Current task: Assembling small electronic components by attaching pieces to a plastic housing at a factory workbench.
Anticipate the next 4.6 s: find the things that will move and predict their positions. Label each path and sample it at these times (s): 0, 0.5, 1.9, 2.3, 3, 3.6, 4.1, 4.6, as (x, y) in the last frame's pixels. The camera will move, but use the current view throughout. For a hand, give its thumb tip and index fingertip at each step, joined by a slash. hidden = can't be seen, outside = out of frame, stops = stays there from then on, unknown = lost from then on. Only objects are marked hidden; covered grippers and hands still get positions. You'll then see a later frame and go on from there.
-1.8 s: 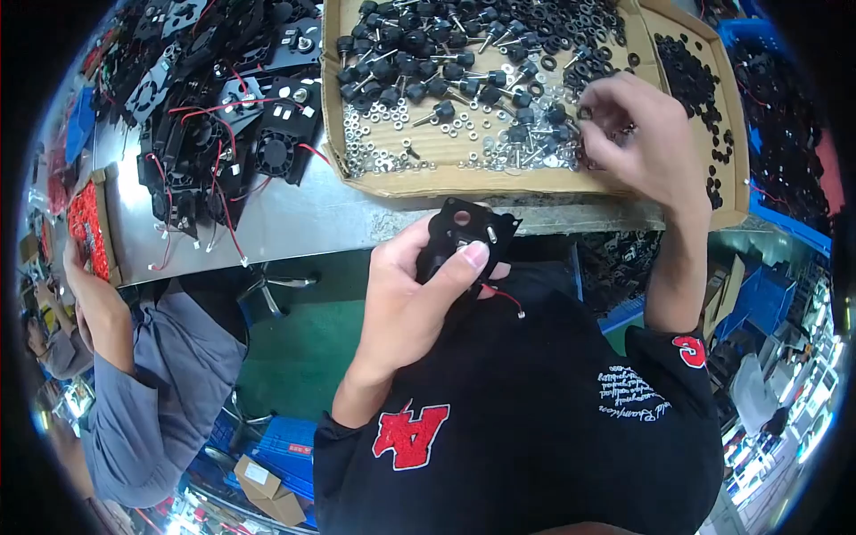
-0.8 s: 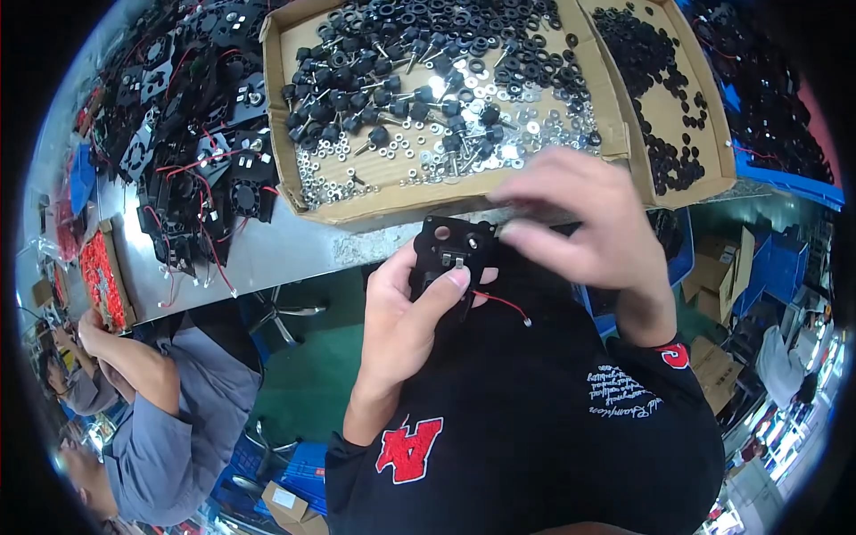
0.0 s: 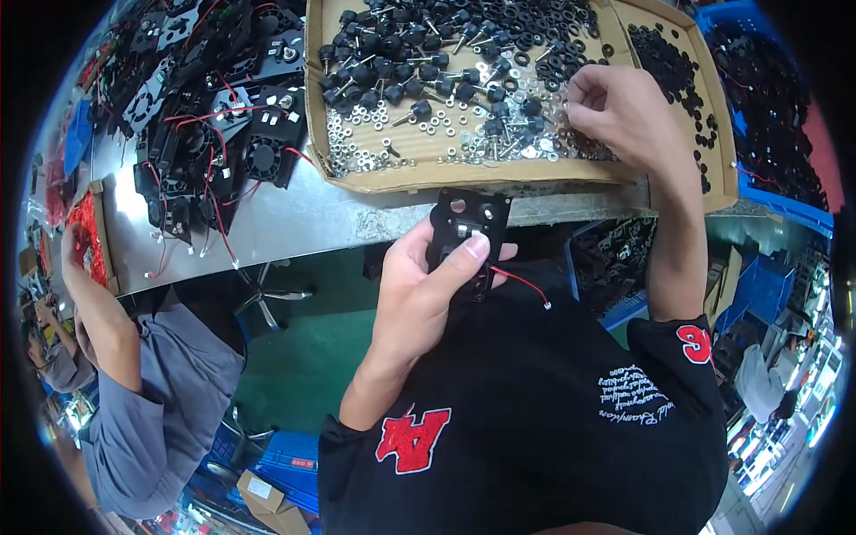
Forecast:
black fan mounting plate with red wire: (467, 238) (466, 238) (451, 257) (431, 260) (466, 245) (478, 243) stops
silver flat washer: (566, 106) (489, 221) (467, 234) (447, 235) hidden hidden hidden hidden
small silver nut: hidden hidden hidden (458, 99) (485, 220) hidden hidden hidden
left hand: (487, 239)/(488, 212) (486, 231)/(489, 209) (465, 255)/(470, 229) (441, 256)/(448, 227) (486, 242)/(488, 219) (502, 238)/(500, 217) (506, 242)/(501, 220) (500, 248)/(500, 216)
right hand: (583, 113)/(585, 105) (514, 225)/(500, 207) (509, 146)/(508, 132) (481, 102)/(487, 98) (518, 235)/(503, 215) (519, 229)/(508, 210) (521, 232)/(507, 209) (522, 237)/(509, 213)

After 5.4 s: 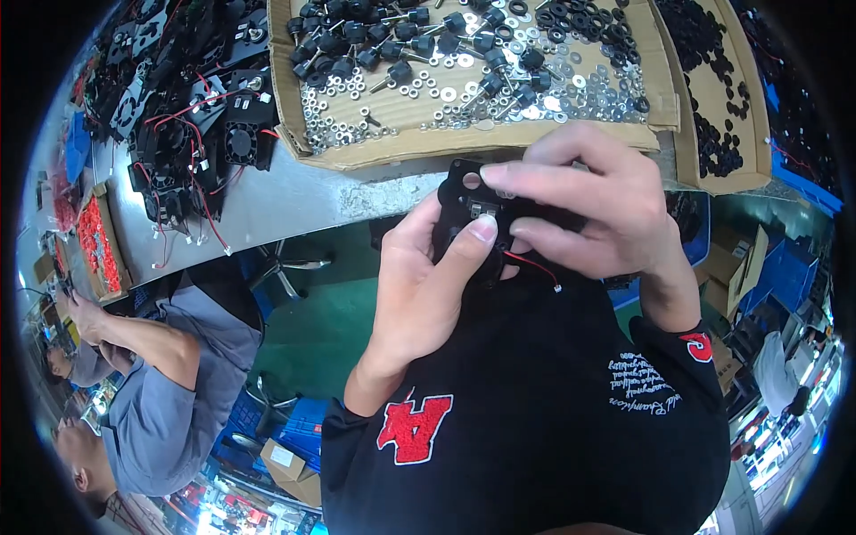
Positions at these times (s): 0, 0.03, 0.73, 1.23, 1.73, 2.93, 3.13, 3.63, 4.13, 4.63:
black fan mounting plate with red wire: (477, 217) (476, 217) (466, 218) (461, 221) (451, 220) (118, 144) (118, 121) hidden hidden hidden
black fan mounting plate with red wire: hidden hidden hidden hidden hidden hidden hidden hidden (749, 45) (529, 139)
small silver nut: (506, 191) (505, 191) (490, 189) (487, 195) (472, 184) hidden hidden hidden hidden hidden
left hand: (492, 219)/(499, 189) (489, 219)/(498, 189) (475, 219)/(484, 185) (469, 227)/(478, 188) (456, 218)/(464, 181) (129, 138)/(112, 146) (120, 118)/(99, 134) (397, 210)/(387, 194) (552, 234)/(557, 226) (508, 195)/(434, 122)
right hand: (527, 218)/(515, 179) (526, 224)/(513, 184) (555, 223)/(530, 129) (547, 227)/(526, 140) (539, 221)/(540, 110) (659, 157)/(675, 133) (760, 109)/(763, 100) (745, 61)/(754, 77) (781, 87)/(766, 69) (616, 156)/(631, 161)

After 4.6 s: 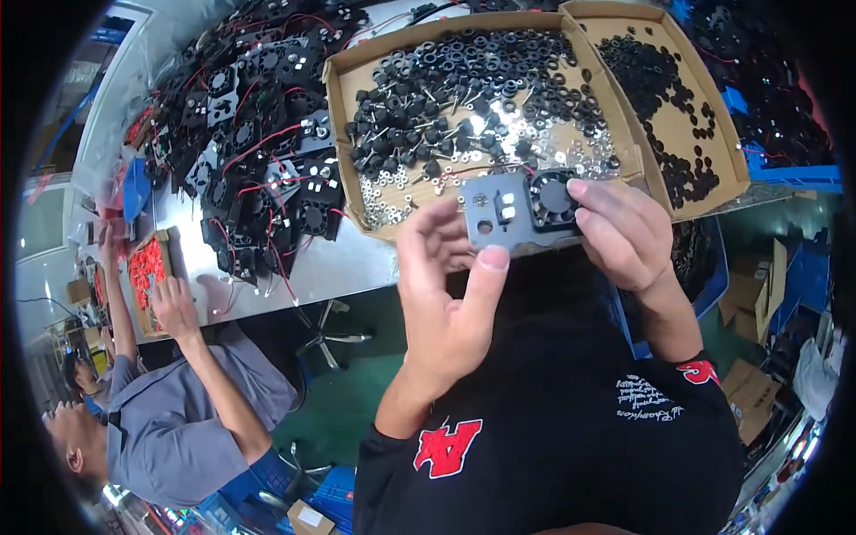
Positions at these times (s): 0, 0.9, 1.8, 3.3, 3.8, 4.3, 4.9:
black fan mounting plate with red wire: (522, 209) (535, 212) (416, 295) (491, 274) (496, 284) (487, 285) (519, 287)
black knob screw: hidden hidden (528, 137) (525, 251) (530, 259) (518, 272) (558, 261)
small black washer: hidden hidden hidden hidden (664, 156) (659, 152) (559, 254)
left hand: (506, 247)/(456, 204) (552, 289)/(498, 194) (447, 301)/(412, 246) (541, 269)/(522, 240) (543, 276)/(526, 249) (533, 280)/(514, 242) (564, 284)/(542, 237)
right hand: (588, 209)/(592, 209) (557, 232)/(537, 203) (534, 136)/(539, 121) (673, 155)/(674, 145) (670, 162)/(671, 157) (668, 158)/(669, 152) (580, 267)/(568, 242)

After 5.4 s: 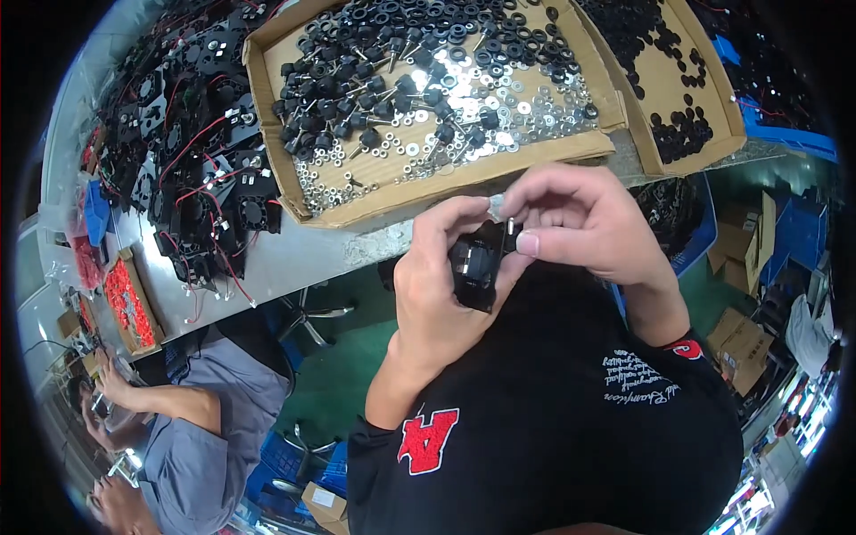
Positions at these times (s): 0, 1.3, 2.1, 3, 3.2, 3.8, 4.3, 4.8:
black fan mounting plate with red wire: (479, 265) (477, 228) (472, 218) (465, 245) (462, 250) (444, 281) (449, 282) (445, 252)
black knob screw: (514, 237) (497, 213) (492, 208) (508, 228) (497, 234) (479, 291) (475, 263) (464, 229)
black rubber ring: hidden hidden hidden hidden hidden hidden (521, 47) (477, 206)
left hand: (528, 256)/(481, 201) (521, 240)/(448, 156) (506, 235)/(434, 167) (477, 262)/(458, 208) (480, 257)/(478, 219) (461, 286)/(466, 241) (457, 283)/(467, 244) (455, 252)/(452, 218)
right hand: (528, 246)/(514, 216) (518, 223)/(504, 181) (523, 211)/(511, 180) (518, 226)/(497, 197) (516, 229)/(494, 208) (530, 157)/(527, 142) (537, 45)/(535, 28) (500, 211)/(474, 170)

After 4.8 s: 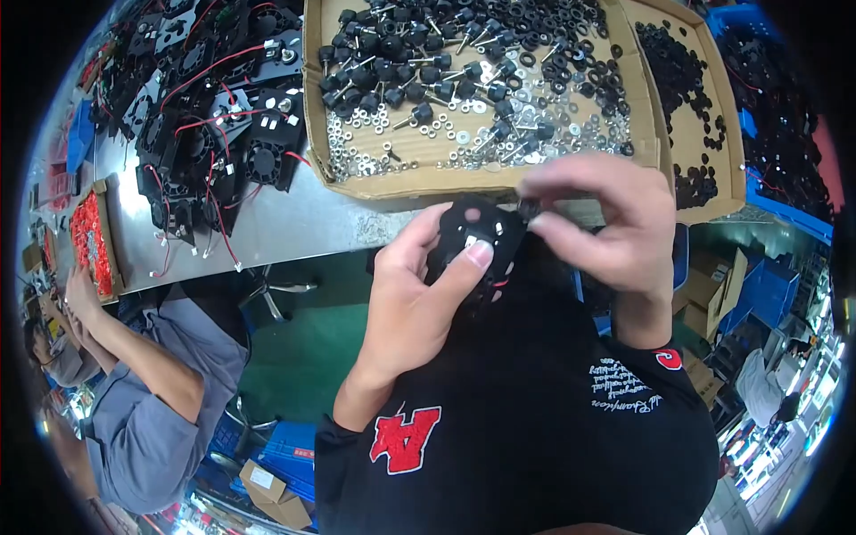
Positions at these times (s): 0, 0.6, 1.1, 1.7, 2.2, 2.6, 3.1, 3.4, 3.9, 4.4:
black fan mounting plate with red wire: (475, 247) (482, 246) (482, 242) (491, 246) (475, 249) (477, 247) (471, 249) (471, 259) (452, 254) (443, 251)
black knob screw: (499, 229) (513, 227) (514, 220) (516, 212) (492, 210) (494, 216) (489, 223) (492, 234) (470, 233) (456, 223)
black rubber ring: (528, 210) (516, 227) (513, 226) (517, 216) (568, 195) (584, 199) hidden hidden hidden hidden
left hand: (489, 250)/(485, 215) (503, 242)/(492, 207) (504, 238)/(495, 202) (498, 241)/(497, 203) (480, 241)/(483, 196) (488, 245)/(480, 199) (482, 256)/(470, 205) (489, 266)/(480, 218) (464, 253)/(463, 218) (453, 246)/(456, 205)
right hand: (546, 219)/(537, 175) (532, 232)/(521, 211) (537, 235)/(522, 210) (531, 223)/(519, 196) (578, 212)/(566, 167) (570, 205)/(545, 184) (618, 145)/(599, 124) (593, 111)/(596, 87) (607, 71)/(614, 67) (600, 65)/(604, 56)

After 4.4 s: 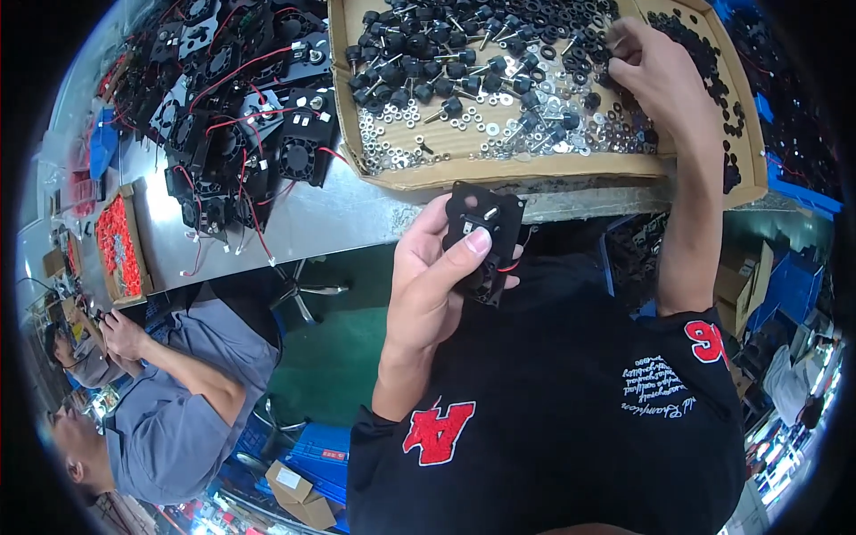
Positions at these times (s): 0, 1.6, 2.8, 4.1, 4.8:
black fan mounting plate with red wire: (479, 241) (486, 230) (481, 230) (495, 230) (494, 230)
black knob screw: (491, 213) (512, 203) (504, 206) (518, 206) (516, 208)
black rubber ring: (611, 53) (522, 211) (502, 206) (515, 205) (512, 206)
left hand: (489, 234)/(490, 196) (513, 229)/(490, 189) (502, 230)/(482, 192) (515, 229)/(496, 191) (514, 229)/(499, 194)
right hand: (621, 57)/(624, 47) (536, 210)/(539, 212) (615, 127)/(617, 122) (621, 99)/(608, 92) (612, 109)/(601, 93)

